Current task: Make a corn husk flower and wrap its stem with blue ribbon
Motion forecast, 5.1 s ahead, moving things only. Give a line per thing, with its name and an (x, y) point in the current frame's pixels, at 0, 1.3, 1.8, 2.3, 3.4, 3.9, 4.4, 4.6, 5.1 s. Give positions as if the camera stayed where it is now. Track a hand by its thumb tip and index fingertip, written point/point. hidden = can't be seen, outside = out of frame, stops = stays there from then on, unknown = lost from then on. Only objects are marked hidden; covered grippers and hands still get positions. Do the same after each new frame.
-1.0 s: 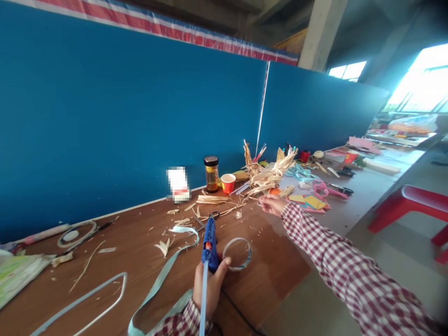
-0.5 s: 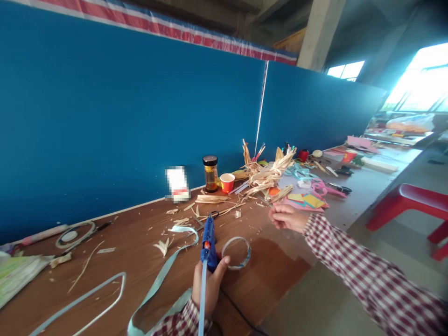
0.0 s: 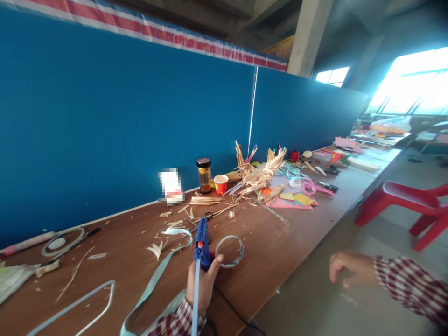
right hand: (342, 280)/(337, 279) (254, 202)/(258, 205) (250, 197)/(248, 196) (250, 198)/(247, 196) (255, 202)/(252, 199) unknown

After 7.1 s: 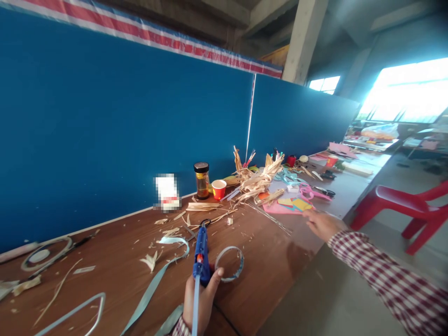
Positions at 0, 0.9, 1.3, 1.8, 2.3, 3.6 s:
thin tape roll ring: (230, 263) (231, 264) (229, 263) (248, 231) (251, 232) (251, 232)
right hand: (307, 220)/(303, 219) (252, 204)/(252, 208) (243, 238)/(235, 241) (253, 226)/(253, 230) (270, 218)/(272, 218) unknown

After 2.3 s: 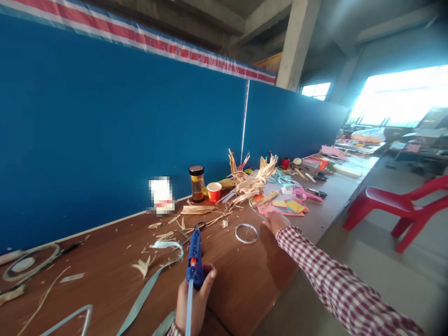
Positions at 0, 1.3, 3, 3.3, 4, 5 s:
blue hot glue gun: (195, 258) (196, 258) (194, 258) (195, 257) (195, 259) (198, 248)

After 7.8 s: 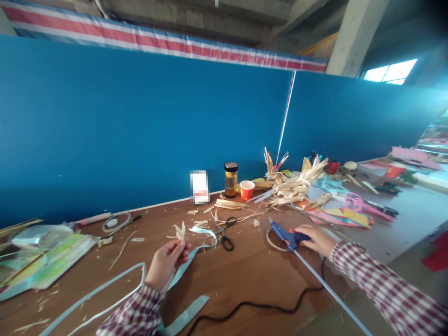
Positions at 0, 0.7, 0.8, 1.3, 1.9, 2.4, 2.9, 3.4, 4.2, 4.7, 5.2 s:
small corn husk flower: (181, 232) (172, 234) (178, 236) (175, 239) (191, 242) (196, 246) (196, 243) (186, 239) (191, 242) (182, 238) (171, 233)
light blue ribbon: (181, 272) (178, 270) (181, 270) (176, 276) (179, 285) (180, 331) (181, 330) (177, 285) (177, 285) (171, 289) (205, 267)
left hand: (187, 243)/(187, 240) (181, 245)/(179, 243) (184, 246)/(183, 244) (186, 246)/(185, 246) (194, 253)/(194, 237) (200, 258)/(199, 255) (199, 254)/(199, 251) (191, 248)/(191, 247) (195, 253)/(196, 255) (188, 247)/(188, 248) (179, 242)/(179, 242)
right hand: (301, 242)/(293, 234) (203, 235)/(202, 229) (205, 236)/(203, 234) (214, 239)/(214, 239) (206, 247)/(205, 254) (202, 251)/(200, 258) (202, 251)/(199, 257) (206, 245)/(200, 244) (207, 252)/(202, 253) (205, 249)/(205, 244) (226, 224)/(227, 223)

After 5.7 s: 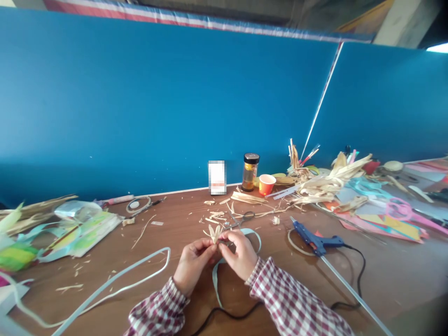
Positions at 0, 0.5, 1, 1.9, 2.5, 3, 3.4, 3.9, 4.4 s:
small corn husk flower: (214, 234) (219, 235) (219, 236) (218, 235) (218, 235) (219, 235) (223, 234) (220, 237) (219, 237)

